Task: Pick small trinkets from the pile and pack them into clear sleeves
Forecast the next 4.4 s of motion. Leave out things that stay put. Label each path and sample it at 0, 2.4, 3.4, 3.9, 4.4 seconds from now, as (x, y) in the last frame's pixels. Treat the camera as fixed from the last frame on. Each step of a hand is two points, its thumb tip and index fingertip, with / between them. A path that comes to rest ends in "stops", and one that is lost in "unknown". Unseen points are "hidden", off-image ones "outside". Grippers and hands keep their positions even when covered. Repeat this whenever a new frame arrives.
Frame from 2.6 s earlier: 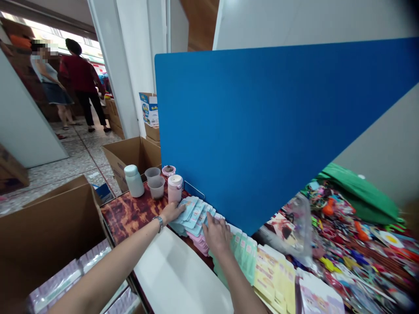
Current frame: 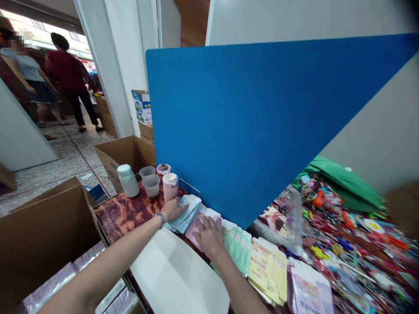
light blue printed pouch: hidden hidden (193, 202) (219, 249) (261, 299)
left hand: (185, 205)/(182, 201) (193, 207)/(191, 203) (195, 207)/(185, 192) (219, 266)/(218, 232) outside/(259, 291)
right hand: (194, 230)/(196, 220) (175, 242)/(174, 240) (198, 272)/(193, 265) (229, 267)/(224, 250) (276, 304)/(263, 283)

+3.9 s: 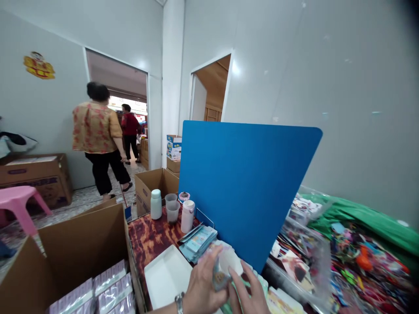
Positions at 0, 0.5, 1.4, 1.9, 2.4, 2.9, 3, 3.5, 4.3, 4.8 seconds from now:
light blue printed pouch: (225, 266) outside outside outside outside outside outside outside outside outside
left hand: (224, 285)/(224, 248) outside/(257, 312) outside/(258, 288) outside/(279, 303) outside outside/(242, 308) outside outside outside outside
right hand: (232, 285)/(229, 269) outside/(264, 309) outside unknown

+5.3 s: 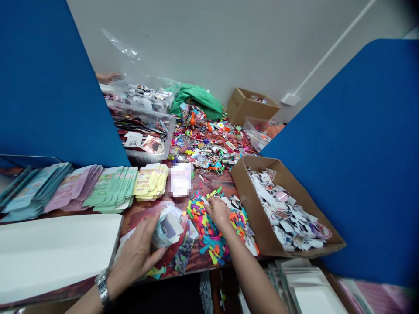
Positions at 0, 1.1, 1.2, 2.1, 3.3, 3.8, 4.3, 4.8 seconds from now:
light blue printed pouch: (166, 230) (183, 219) (183, 218) (181, 218) (175, 203) (172, 208) (172, 213) (173, 214)
small white packet: (208, 202) (193, 209) hidden hidden hidden hidden hidden hidden
small dark trinket: hidden hidden hidden (206, 175) (180, 192) hidden hidden hidden
left hand: (161, 243)/(157, 214) (183, 228)/(178, 203) (183, 229)/(178, 204) (178, 227)/(174, 203) (176, 213)/(167, 192) (172, 216)/(166, 194) (168, 222)/(166, 199) (169, 222)/(168, 199)
right hand: (207, 203)/(209, 204) (193, 215)/(192, 215) (191, 216)/(187, 212) (208, 177)/(204, 175) (186, 191)/(182, 186) (186, 194)/(180, 190) (201, 169)/(198, 167) (195, 170)/(190, 166)

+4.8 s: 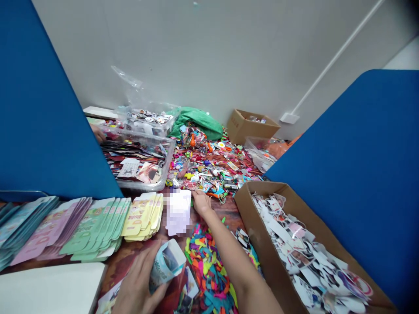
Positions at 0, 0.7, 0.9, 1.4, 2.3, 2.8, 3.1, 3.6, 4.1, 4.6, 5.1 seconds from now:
light blue printed pouch: (166, 264) (165, 262) (164, 263) (152, 265) (134, 297) (128, 299) (127, 299) (125, 305) (135, 298) (133, 295) (119, 304)
small pale trinket: hidden (197, 188) (197, 192) (161, 246) hidden hidden hidden hidden hidden hidden hidden
left hand: (161, 276)/(161, 244) (163, 271)/(160, 240) (163, 270)/(158, 240) (159, 271)/(151, 240) (150, 292)/(141, 252) (146, 293)/(131, 256) (142, 300)/(133, 262) (138, 307)/(131, 265) (135, 295)/(134, 261) (142, 293)/(131, 254) (134, 298)/(120, 261)
right hand: (194, 197)/(190, 193) (200, 189)/(197, 190) (203, 188)/(199, 190) (167, 251)/(161, 249) (154, 281)/(141, 278) (151, 289)/(135, 277) (151, 292)/(143, 274) (149, 295)/(149, 263) (152, 281)/(149, 260) (156, 284)/(144, 267) (142, 287)/(129, 278)

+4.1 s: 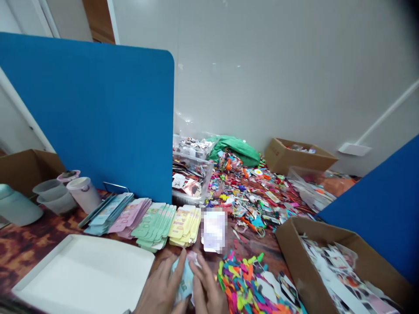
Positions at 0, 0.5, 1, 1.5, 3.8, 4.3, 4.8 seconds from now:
light blue printed pouch: (186, 279) (187, 273) (182, 273) (181, 279) (101, 297) stops
light blue printed pouch: hidden hidden hidden hidden (101, 195) (154, 241) (161, 262)
left hand: (178, 285)/(184, 251) (187, 283)/(185, 243) (180, 284)/(178, 245) (177, 294)/(175, 252) (88, 204)/(91, 208) (135, 259)/(144, 247) (163, 286)/(159, 226)
right hand: (195, 276)/(194, 255) (201, 277)/(193, 257) (192, 272)/(183, 261) (192, 287)/(190, 261) (142, 286)/(133, 273) (164, 241)/(167, 219) (157, 282)/(169, 230)

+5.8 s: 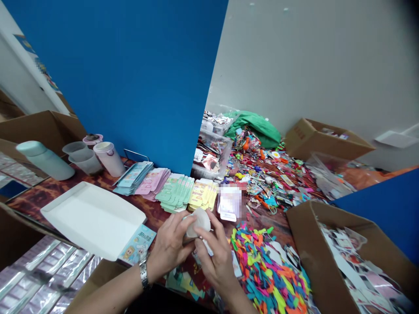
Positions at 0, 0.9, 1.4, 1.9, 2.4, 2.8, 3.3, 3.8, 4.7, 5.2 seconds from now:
light blue printed pouch: (198, 225) (194, 230) (185, 232) (186, 228) (196, 239) (198, 242) (207, 246) (209, 246) (228, 256) (224, 250)
small picture card: hidden hidden (202, 230) (215, 240) (208, 234) hidden hidden hidden hidden hidden
small white packet: hidden hidden hidden hidden hidden (277, 251) (276, 249) (270, 260) hidden hidden
left hand: (192, 234)/(196, 217) (189, 230)/(191, 203) (196, 243)/(188, 207) (191, 239)/(186, 214) (198, 247)/(196, 224) (202, 253)/(197, 227) (208, 258)/(202, 230) (209, 260)/(205, 231) (223, 263)/(227, 238) (223, 262)/(220, 234)
right hand: (200, 239)/(194, 223) (195, 239)/(194, 219) (206, 232)/(205, 220) (227, 237)/(224, 228) (212, 246)/(203, 233) (278, 257)/(277, 249) (283, 252)/(280, 253) (275, 262)/(272, 264) (241, 261)/(236, 254) (261, 217)/(255, 211)

